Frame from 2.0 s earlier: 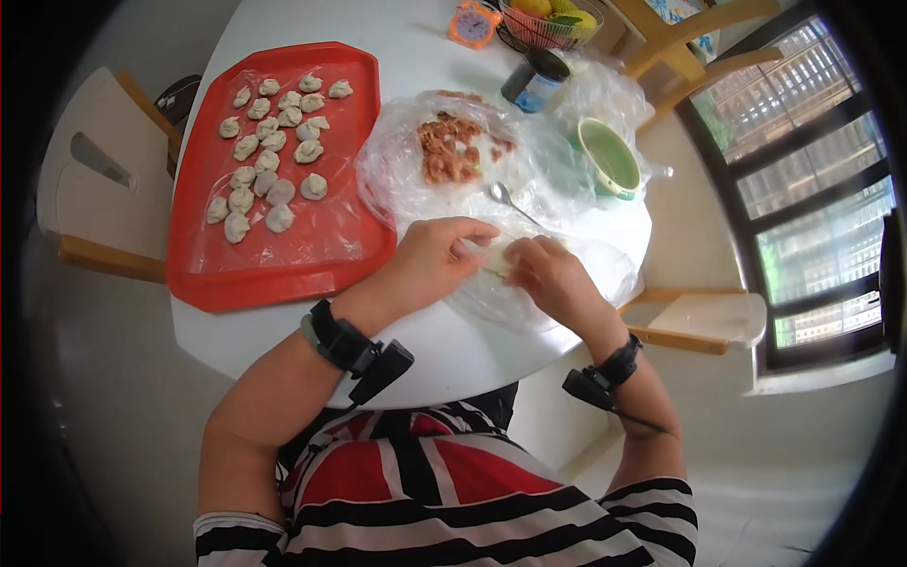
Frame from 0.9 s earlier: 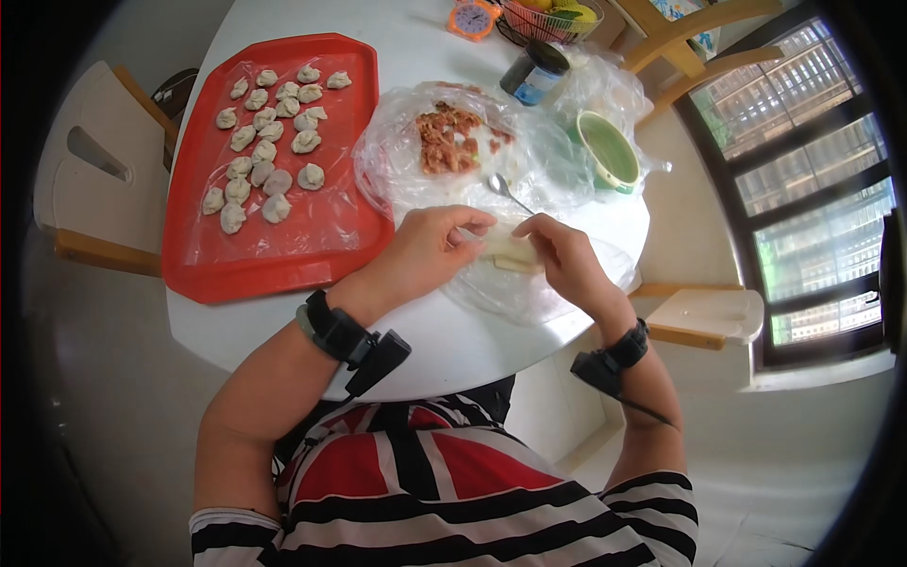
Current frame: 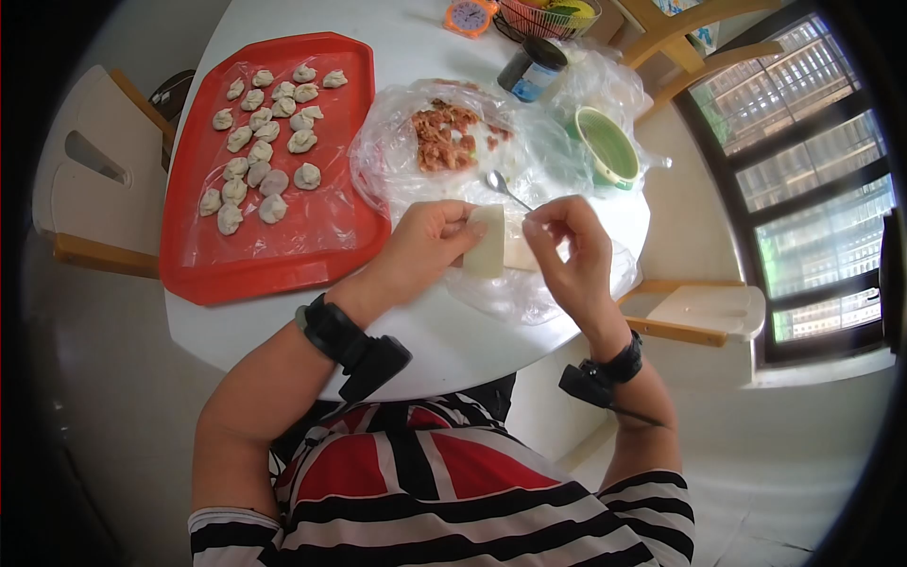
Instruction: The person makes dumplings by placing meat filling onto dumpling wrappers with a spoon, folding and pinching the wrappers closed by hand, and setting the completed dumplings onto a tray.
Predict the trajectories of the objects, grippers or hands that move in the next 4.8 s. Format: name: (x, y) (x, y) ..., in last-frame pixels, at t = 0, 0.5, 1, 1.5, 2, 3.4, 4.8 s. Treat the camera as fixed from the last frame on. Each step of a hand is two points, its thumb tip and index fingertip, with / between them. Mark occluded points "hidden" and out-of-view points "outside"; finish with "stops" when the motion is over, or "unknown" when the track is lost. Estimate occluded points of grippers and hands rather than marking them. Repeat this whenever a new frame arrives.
dumpling wrapper: (485, 240) (492, 238) (493, 238) (493, 236) (491, 239) (482, 235) (431, 171)
left hand: (488, 227)/(497, 224) (482, 244)/(501, 219) (482, 250)/(499, 231) (482, 245)/(498, 215) (480, 245)/(492, 221) (473, 210)/(478, 221) (407, 146)/(425, 138)
right hand: (532, 224)/(536, 219) (499, 226)/(501, 230) (502, 229)/(501, 232) (497, 228)/(499, 231) (499, 231)/(497, 231) (519, 236)/(513, 240) (532, 253)/(530, 253)

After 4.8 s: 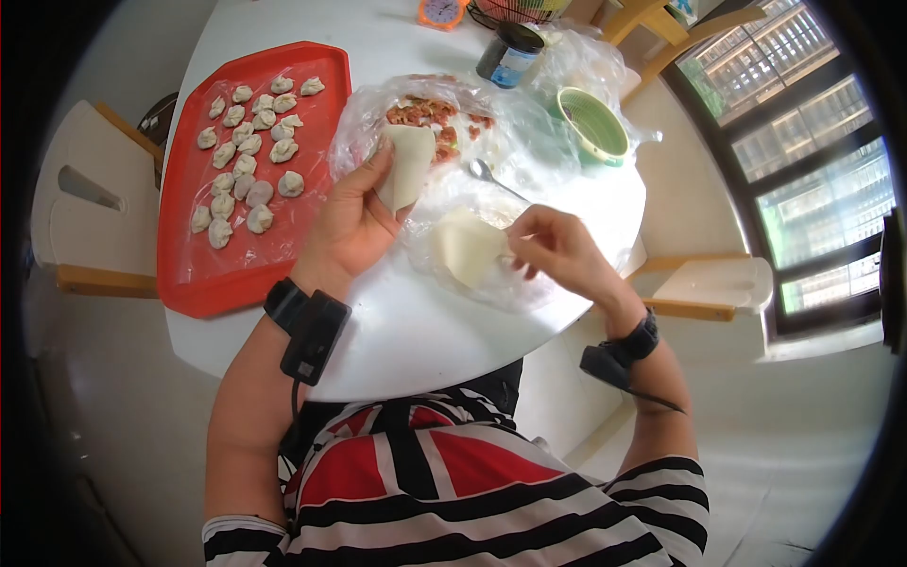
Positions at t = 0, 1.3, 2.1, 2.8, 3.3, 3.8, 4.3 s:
dumpling wrapper: (405, 164) (430, 196) (445, 216) (439, 215) (443, 215) (432, 210) (432, 212)
metal spoon: (503, 186) (517, 193) (491, 141) (481, 146) (491, 157) (492, 180) (469, 204)
left hand: (377, 143)/(396, 132) (412, 162)/(435, 158) (439, 190)/(455, 173) (430, 179)/(453, 170) (429, 178)/(456, 177) (408, 170)/(444, 168) (406, 171)/(446, 172)
right hand: (518, 238)/(517, 238) (551, 209)/(556, 206) (515, 148)/(521, 154) (514, 153)/(517, 160) (525, 160)/(525, 166) (540, 189)/(544, 193) (513, 228)/(512, 220)

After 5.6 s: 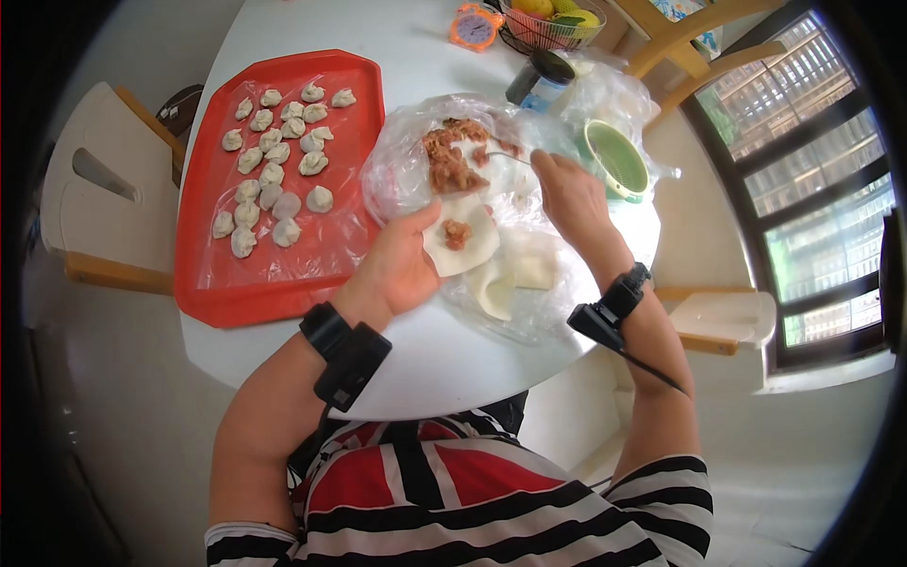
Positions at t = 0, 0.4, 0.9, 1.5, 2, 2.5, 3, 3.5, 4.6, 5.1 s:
metal spoon: (509, 156) (507, 154) (505, 154) (510, 152) (514, 161) (510, 169) (513, 180) (497, 231) (582, 256) (582, 256)
right hand: (549, 177)/(536, 158) (541, 164)/(543, 164) (532, 162)/(534, 162) (538, 156)/(544, 159) (539, 166)/(543, 168) (535, 170)/(540, 176) (548, 188)/(547, 192) (534, 251)/(535, 244) (535, 254)/(531, 227) (484, 255)/(466, 243)

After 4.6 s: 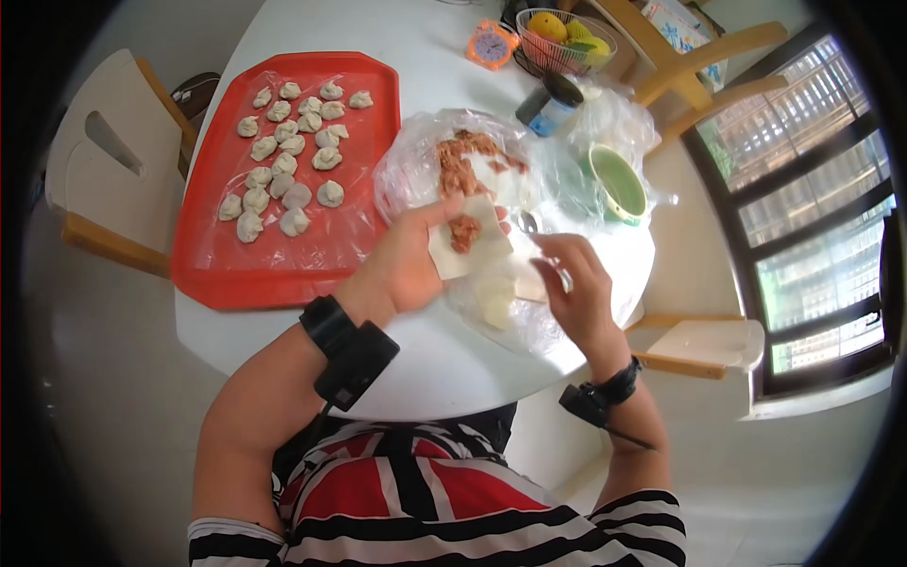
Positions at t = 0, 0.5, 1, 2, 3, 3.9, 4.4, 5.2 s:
dumpling wrapper: (468, 235) (460, 254) (459, 254) (462, 194) (487, 184) (486, 212) (478, 219) (477, 215)
left hand: (454, 193)/(490, 196) (444, 185)/(490, 210) (445, 174)/(501, 203) (465, 189)/(473, 176) (485, 196)/(480, 167) (483, 215)/(474, 193) (487, 226)/(478, 163) (471, 203)/(480, 195)
right hand: (539, 263)/(537, 236) (491, 259)/(476, 245) (476, 254)/(470, 224) (490, 201)/(493, 195) (517, 190)/(519, 193) (496, 211)/(498, 203) (498, 209)/(496, 206) (517, 238)/(510, 213)

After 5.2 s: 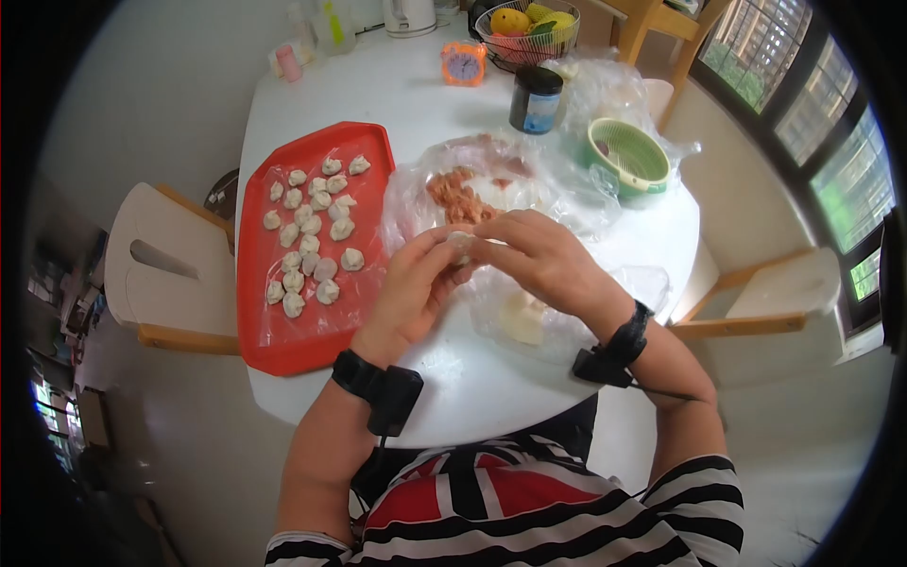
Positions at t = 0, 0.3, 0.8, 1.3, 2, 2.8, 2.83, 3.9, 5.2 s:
dumpling wrapper: (461, 247) (477, 262) (470, 254) (458, 247) (452, 247) (456, 249) (458, 249) (447, 235) hidden
left hand: (455, 237)/(467, 224) (475, 254)/(484, 242) (477, 251)/(476, 231) (460, 241)/(458, 223) (462, 244)/(457, 219) (461, 249)/(453, 210) (461, 249)/(454, 210) (445, 224)/(459, 200) (367, 192)/(364, 178)
right hand: (503, 258)/(482, 238) (516, 279)/(503, 264) (488, 265)/(497, 259) (483, 249)/(486, 237) (480, 246)/(483, 237) (467, 243)/(482, 237) (468, 243)/(482, 237) (498, 225)/(506, 217) (551, 298)/(550, 292)

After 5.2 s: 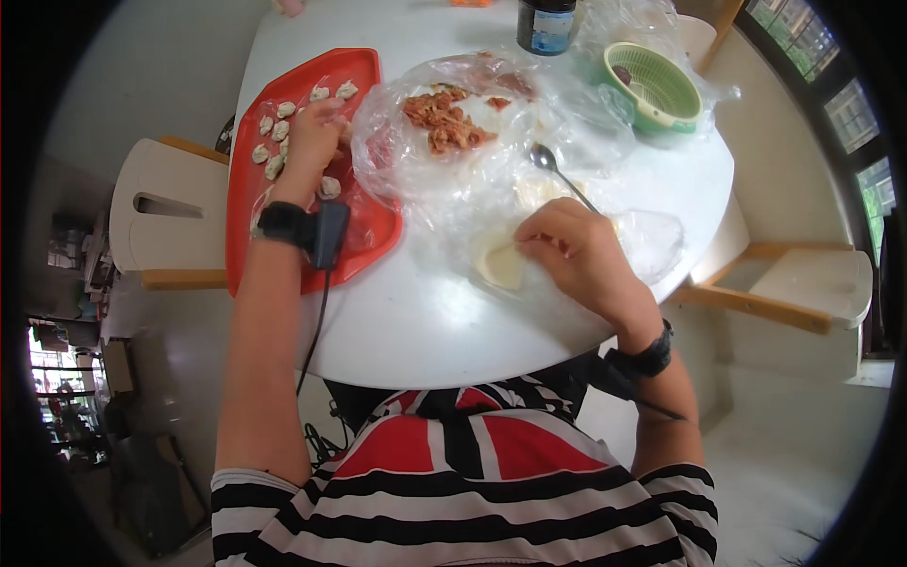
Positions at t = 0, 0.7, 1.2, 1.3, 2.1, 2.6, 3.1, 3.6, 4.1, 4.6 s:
dumpling wrapper: (502, 264) (479, 269) (480, 247) (475, 244) (445, 222) (433, 192) (439, 199) (443, 197) (436, 196) (450, 206)
metal spoon: (564, 179) (564, 179) (564, 179) (564, 179) (564, 179) (562, 184) (484, 132) (494, 109) (524, 120) (515, 145)
left hand: (344, 118)/(344, 105) (445, 147)/(470, 135) (424, 158)/(456, 142) (424, 158)/(457, 145) (466, 184)/(505, 199) (427, 165)/(453, 159) (437, 171)/(461, 164) (440, 174)/(464, 165) (440, 172)/(461, 159) (446, 180)/(472, 163)
right hand: (530, 238)/(528, 232) (522, 241)/(520, 227) (530, 227)/(520, 217) (529, 217)/(521, 207) (493, 227)/(492, 220) (592, 203)/(600, 199) (533, 130)/(526, 126) (565, 121)/(540, 107) (556, 118)/(562, 119) (546, 145)/(552, 152)

